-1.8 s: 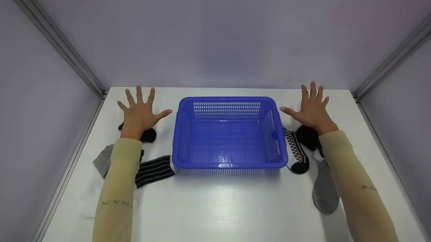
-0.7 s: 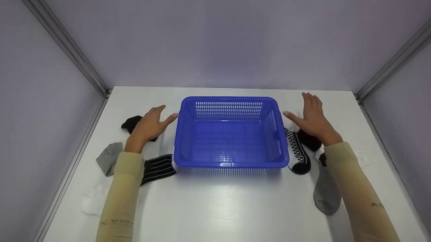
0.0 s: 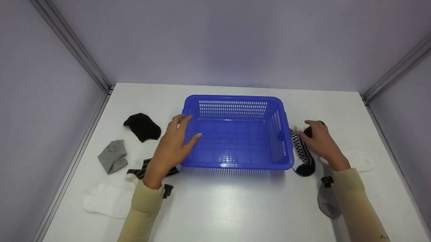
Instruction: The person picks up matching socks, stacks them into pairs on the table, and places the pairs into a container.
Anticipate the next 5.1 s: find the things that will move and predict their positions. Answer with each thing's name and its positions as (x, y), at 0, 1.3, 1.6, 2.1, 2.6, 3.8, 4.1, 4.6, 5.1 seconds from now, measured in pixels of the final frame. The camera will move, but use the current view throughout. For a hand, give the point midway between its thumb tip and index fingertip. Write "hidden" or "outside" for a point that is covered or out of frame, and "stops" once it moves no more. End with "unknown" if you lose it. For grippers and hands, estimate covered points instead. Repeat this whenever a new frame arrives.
black and white checkered sock: (302, 152) (302, 152) (302, 153) (299, 162) (296, 175) (261, 192) (245, 190) (238, 188) (238, 188)
left hand: (198, 125) (304, 173) (306, 172) (297, 189) (283, 185) (245, 180) (227, 179) (219, 178) (217, 167)
right hand: (300, 126) (292, 123) (290, 124) (292, 134) (299, 151) (277, 181) (265, 179) (259, 176) (260, 171)

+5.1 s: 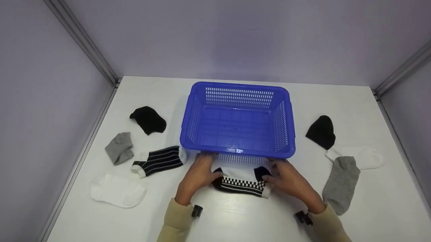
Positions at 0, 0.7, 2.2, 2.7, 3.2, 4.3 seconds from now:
black and white checkered sock: (242, 182) (242, 182) (241, 179) (239, 178) (239, 174) (240, 173)
left hand: (221, 160) (206, 146) (223, 174) (219, 175) (221, 170) (220, 169)
right hand: (264, 165) (277, 150) (266, 177) (260, 185) (266, 178) (267, 176)

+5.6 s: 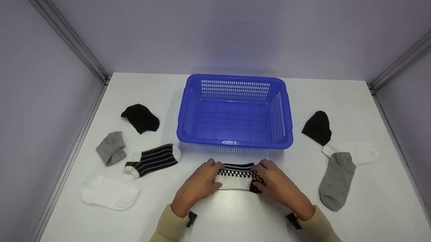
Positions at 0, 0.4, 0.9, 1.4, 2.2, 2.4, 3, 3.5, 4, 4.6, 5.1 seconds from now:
black and white checkered sock: (236, 177) (236, 175) (249, 174) stops
black striped sock with white toe: (153, 160) (153, 160) (153, 160) (153, 160) (156, 159) (155, 160) (169, 160) (193, 168) (225, 178) (237, 181) (238, 181)
left hand: (222, 175) (221, 177) (210, 167) (170, 151) (143, 157) (144, 158) (160, 158) (182, 161) (206, 169) (216, 168) (221, 184)
right hand: (253, 175) (254, 176) (241, 172) (212, 162) (177, 150) (175, 155) (182, 158) (206, 164) (241, 173) (258, 179) (251, 187)

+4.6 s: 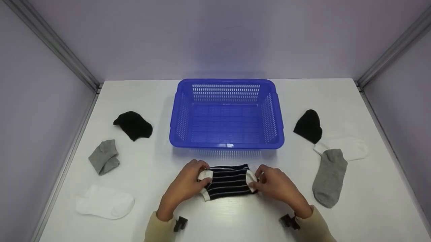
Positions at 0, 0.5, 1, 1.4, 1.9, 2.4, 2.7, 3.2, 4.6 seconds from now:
black striped sock with white toe: (228, 184) (229, 183) (227, 178) (227, 173) (228, 174) (230, 177) (229, 176) (225, 175) (233, 174)
left hand: (210, 172) (216, 187) (209, 185) (208, 173) (210, 166) (210, 165) (207, 168) (211, 166) (226, 167)
right hand: (252, 180) (246, 188) (246, 178) (249, 173) (251, 172) (252, 167) (253, 167) (239, 173) (237, 166)

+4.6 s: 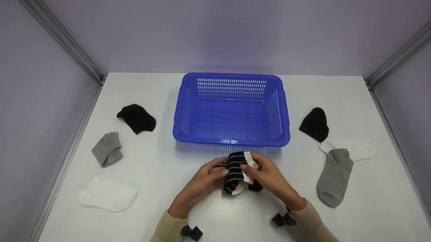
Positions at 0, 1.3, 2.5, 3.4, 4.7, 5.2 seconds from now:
black and white checkered sock: (253, 186) (253, 186) (253, 186) hidden (235, 148) (232, 135)
black striped sock with white toe: (238, 171) (236, 174) (236, 177) (235, 177) (234, 167) (236, 157)
left hand: (229, 164) (216, 166) (214, 172) (213, 174) (215, 165) (212, 152)
right hand: (240, 162) (260, 168) (259, 168) (256, 167) (256, 161) (260, 150)

